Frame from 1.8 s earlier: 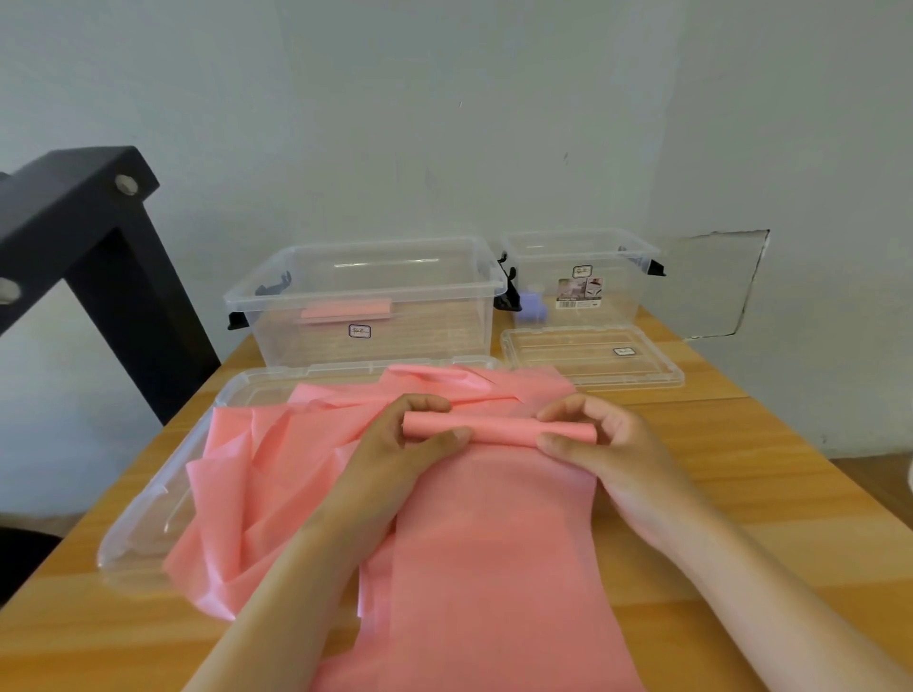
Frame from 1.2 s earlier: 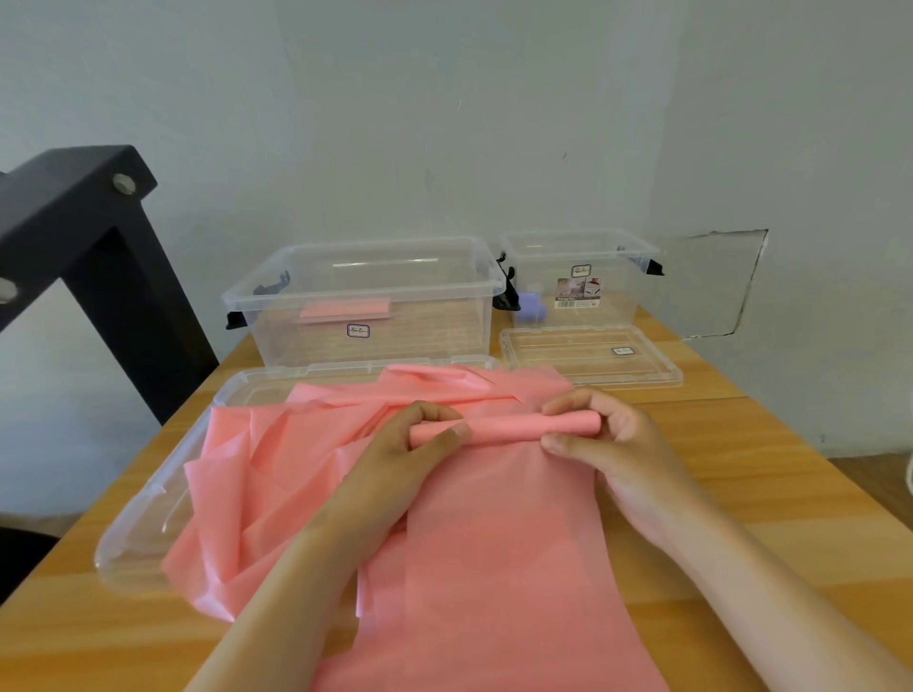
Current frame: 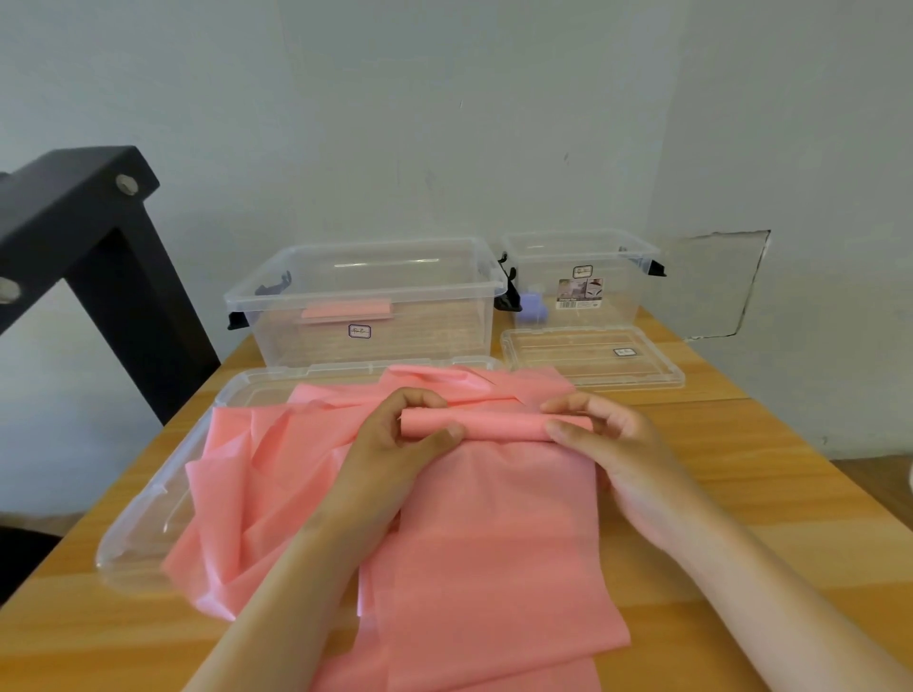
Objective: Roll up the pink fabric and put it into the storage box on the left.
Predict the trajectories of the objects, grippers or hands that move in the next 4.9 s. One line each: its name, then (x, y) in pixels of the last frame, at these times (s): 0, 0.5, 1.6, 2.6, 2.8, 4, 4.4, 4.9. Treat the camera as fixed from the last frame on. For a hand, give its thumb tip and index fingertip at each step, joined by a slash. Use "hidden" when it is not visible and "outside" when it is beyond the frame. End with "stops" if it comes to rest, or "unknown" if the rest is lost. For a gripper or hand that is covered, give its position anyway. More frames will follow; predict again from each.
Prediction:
right hand: (543, 427)/(539, 411) (541, 432)/(539, 417) (557, 409)/(570, 398) (531, 445)/(543, 422) (528, 456)/(537, 421) (546, 429)/(548, 413) (545, 429)/(550, 419) (537, 435)/(544, 421)

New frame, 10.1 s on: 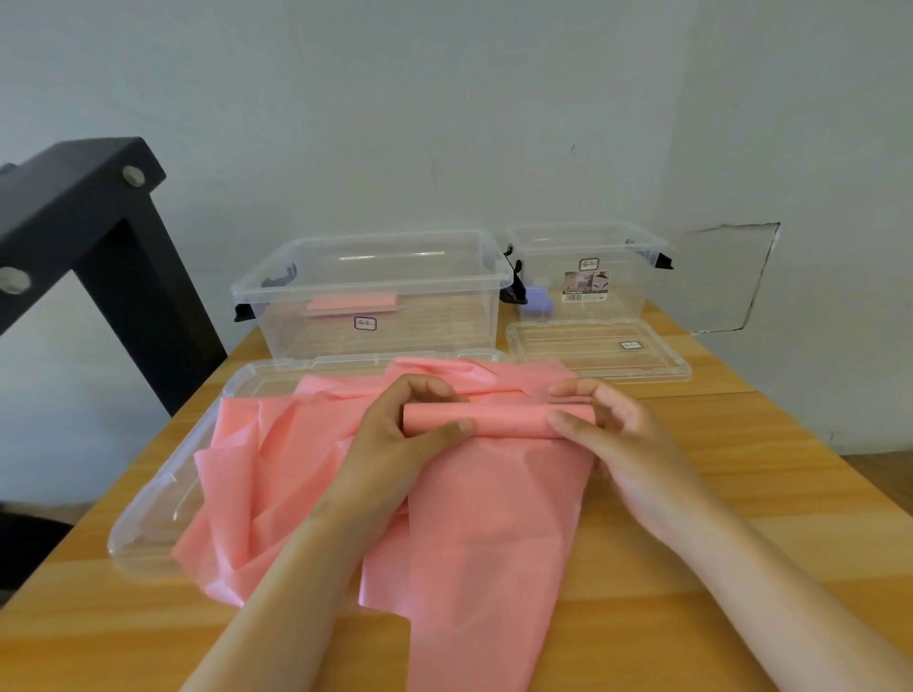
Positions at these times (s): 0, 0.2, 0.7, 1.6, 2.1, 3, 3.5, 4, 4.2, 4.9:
pink fabric strip: (496, 485) (496, 482) (508, 482) (503, 464) (511, 448) (511, 426) (509, 416) (501, 409) (498, 400) (459, 302)
left hand: (475, 425)/(456, 398) (475, 414)/(456, 393) (476, 416)/(466, 405) (485, 425)/(460, 406) (474, 421)/(462, 413) (477, 427)/(467, 414) (472, 423)/(459, 402) (464, 414)/(457, 391) (461, 406)/(463, 391) (413, 308)/(411, 305)
right hand: (544, 415)/(546, 395) (548, 418)/(554, 396) (546, 423)/(555, 396) (543, 419)/(546, 404) (545, 423)/(555, 401) (548, 425)/(557, 404) (544, 431)/(553, 400) (542, 423)/(547, 402) (539, 410)/(547, 391) (498, 304)/(512, 293)

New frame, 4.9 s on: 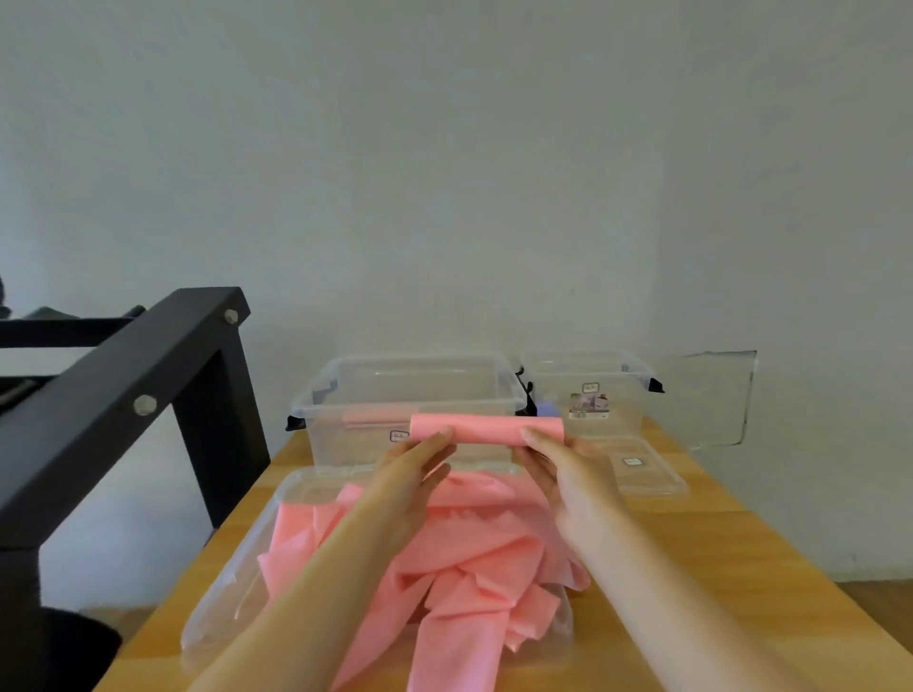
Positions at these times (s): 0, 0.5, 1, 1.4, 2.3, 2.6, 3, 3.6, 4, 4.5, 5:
pink fabric strip: (486, 429) (432, 331) (402, 353) (385, 400) (382, 414) stops
left hand: (450, 434)/(447, 430) (401, 334)/(406, 334) (380, 364)/(378, 362) (365, 409)/(364, 417) (364, 424)/(364, 422) (358, 428)/(362, 421) (388, 397)/(388, 398) (410, 367)/(402, 364) (431, 406)/(421, 383) (407, 490)/(404, 434) (439, 554)/(434, 514)
right hand: (519, 434)/(529, 425) (458, 342)/(460, 336) (429, 362)/(434, 361) (412, 408)/(413, 403) (409, 421)/(415, 423) (407, 420)/(416, 420) (414, 400)/(419, 397) (435, 381)/(439, 369) (452, 411)/(456, 388) (474, 473)/(467, 434) (500, 532)/(485, 502)

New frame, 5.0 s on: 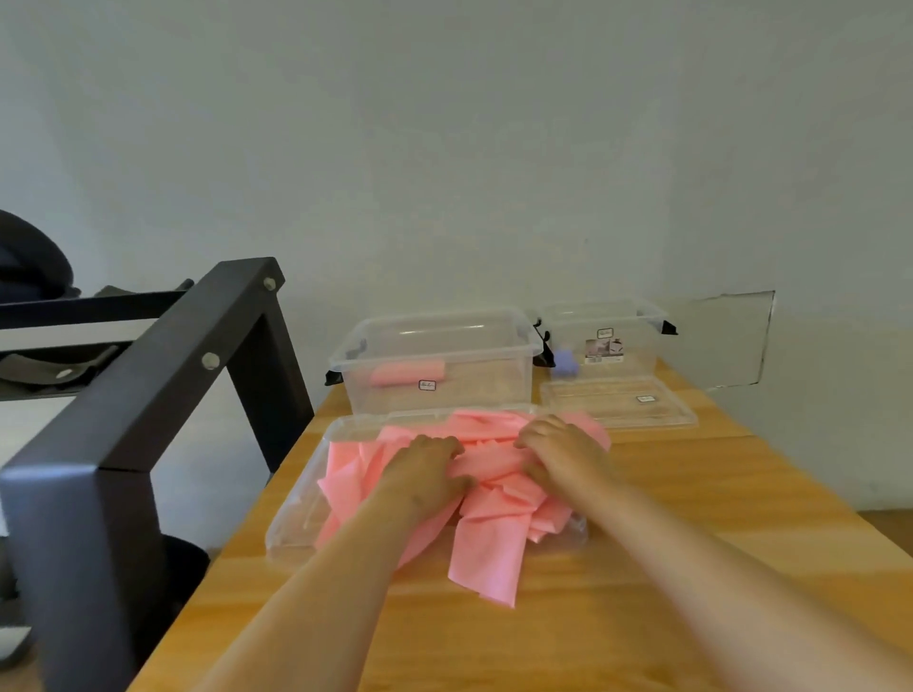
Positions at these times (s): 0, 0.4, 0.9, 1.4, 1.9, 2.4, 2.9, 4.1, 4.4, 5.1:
pink fabric strip: (482, 468) (476, 454) (459, 263) (534, 472) (540, 512) (545, 537) (540, 467) (528, 512) (524, 519) (508, 416)
left hand: (469, 475)/(464, 445) (447, 395)/(447, 398) (439, 158)/(442, 165) (475, 334)/(472, 338) (490, 494)/(488, 489) (504, 528)/(492, 511) (467, 396)/(467, 402) (457, 441)/(470, 445) (462, 497)/(454, 480) (455, 326)/(429, 328)
right hand: (522, 457)/(508, 435) (522, 372)/(524, 378) (543, 145)/(540, 163) (547, 307)/(562, 330) (564, 486)/(556, 477) (547, 507)/(545, 499) (550, 368)/(551, 372) (552, 424)/(544, 429) (518, 479)/(507, 446) (520, 304)/(535, 317)

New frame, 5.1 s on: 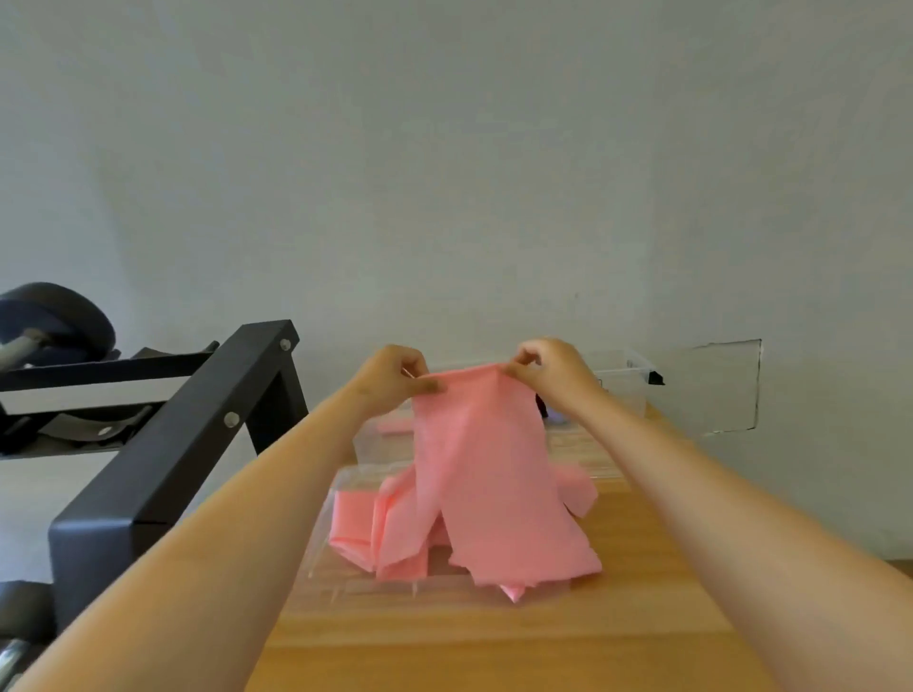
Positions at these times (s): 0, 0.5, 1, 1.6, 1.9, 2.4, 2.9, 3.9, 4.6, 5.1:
pink fabric strip: (488, 471) (499, 411) (513, 421) (548, 584) (545, 605) (547, 606) (559, 587) (521, 506) (538, 465) (510, 379)
left hand: (443, 386)/(419, 390) (453, 269)/(449, 276) (452, 287)/(459, 291) (480, 508)/(482, 510) (467, 558)/(472, 535) (460, 472)/(467, 479) (507, 470)/(507, 517) (474, 338)/(467, 338) (446, 313)/(455, 288) (453, 190)/(455, 176)
right hand: (501, 366)/(514, 378) (537, 279)/(525, 269) (554, 297)/(551, 293) (535, 515)/(527, 509) (526, 563)/(527, 545) (518, 554)/(523, 555) (532, 464)/(543, 469) (554, 349)/(560, 327) (556, 301)/(547, 283) (559, 197)/(558, 194)

